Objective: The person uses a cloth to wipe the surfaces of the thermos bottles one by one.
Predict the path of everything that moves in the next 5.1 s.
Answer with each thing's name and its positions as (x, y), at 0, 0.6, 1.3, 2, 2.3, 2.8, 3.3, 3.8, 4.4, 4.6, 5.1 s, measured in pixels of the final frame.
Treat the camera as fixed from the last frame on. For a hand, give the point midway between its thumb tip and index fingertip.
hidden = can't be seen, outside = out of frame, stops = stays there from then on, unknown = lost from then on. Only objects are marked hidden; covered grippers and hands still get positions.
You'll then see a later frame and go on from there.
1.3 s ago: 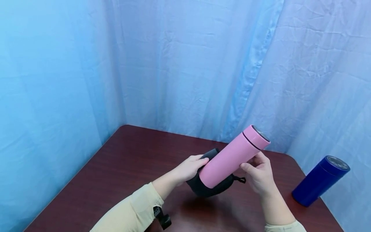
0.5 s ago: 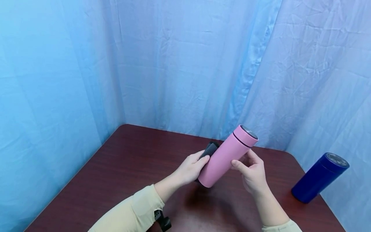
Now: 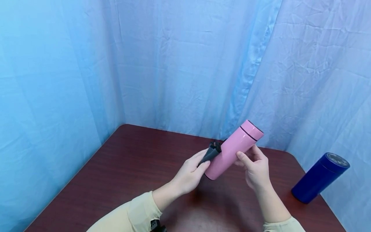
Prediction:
pink thermos bottle: (233, 150) (229, 154) (222, 162) (224, 162) (221, 163) (234, 154) (232, 155) (233, 155) (236, 150) (235, 147) (242, 148)
dark gray cloth: (209, 155) (209, 152) (216, 143) (221, 146) (213, 144) (222, 154) (214, 157) (222, 155) (216, 160) (218, 157) (216, 162)
left hand: (213, 154) (213, 151) (219, 143) (221, 148) (216, 144) (223, 156) (218, 156) (220, 158) (221, 169) (225, 166) (216, 169)
right hand: (240, 147) (237, 148) (230, 151) (231, 149) (230, 152) (239, 145) (241, 145) (236, 147) (243, 143) (239, 146) (250, 144)

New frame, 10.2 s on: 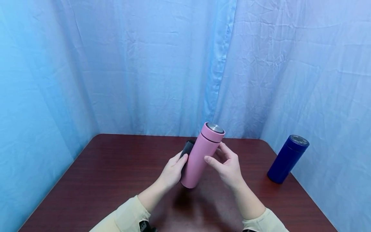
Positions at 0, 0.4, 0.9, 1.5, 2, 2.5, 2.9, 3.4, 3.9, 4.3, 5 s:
pink thermos bottle: (202, 156) (205, 151) (203, 156) (203, 154) (211, 148) (197, 161) (205, 155) (198, 160) (209, 149) (198, 154) (203, 152)
dark gray cloth: (187, 151) (189, 153) (185, 163) (183, 159) (182, 168) (187, 144) (189, 154) (194, 141) (200, 143) (193, 137) (200, 142)
left hand: (190, 150) (190, 151) (190, 152) (188, 148) (186, 155) (190, 145) (192, 153) (196, 141) (201, 146) (194, 137) (199, 144)
right hand: (209, 148) (212, 144) (211, 149) (212, 148) (220, 143) (206, 151) (214, 145) (207, 148) (214, 139) (208, 143) (210, 141)

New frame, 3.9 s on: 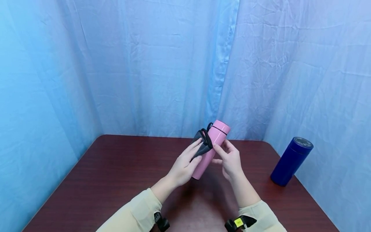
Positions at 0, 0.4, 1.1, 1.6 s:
pink thermos bottle: (212, 150) (200, 156) (205, 153) (212, 148)
dark gray cloth: (202, 144) (195, 139) (202, 144) (193, 153)
left hand: (203, 148) (196, 139) (201, 146) (197, 149)
right hand: (217, 140) (210, 144) (212, 142) (220, 139)

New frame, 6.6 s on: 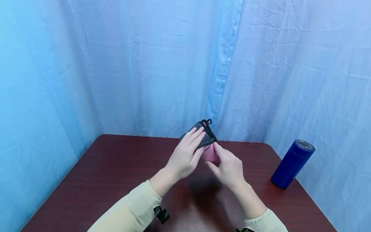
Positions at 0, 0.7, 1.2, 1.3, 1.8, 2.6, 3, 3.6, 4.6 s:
pink thermos bottle: (210, 155) (210, 150) (223, 140) (223, 140) (221, 139) (218, 139) (224, 138) (237, 127) (247, 139)
dark gray cloth: (202, 135) (194, 152) (197, 156) (193, 156) (193, 156) (201, 164) (190, 155) (179, 148) (171, 149)
left hand: (204, 139) (202, 137) (189, 141) (187, 141) (185, 142) (192, 148) (183, 143) (170, 137) (162, 138)
right hand: (210, 152) (214, 147) (232, 137) (232, 138) (229, 140) (226, 140) (230, 139) (244, 125) (252, 131)

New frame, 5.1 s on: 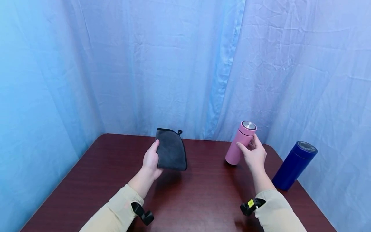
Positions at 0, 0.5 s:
pink thermos bottle: (240, 143) (232, 144)
right hand: (246, 136) (237, 136)

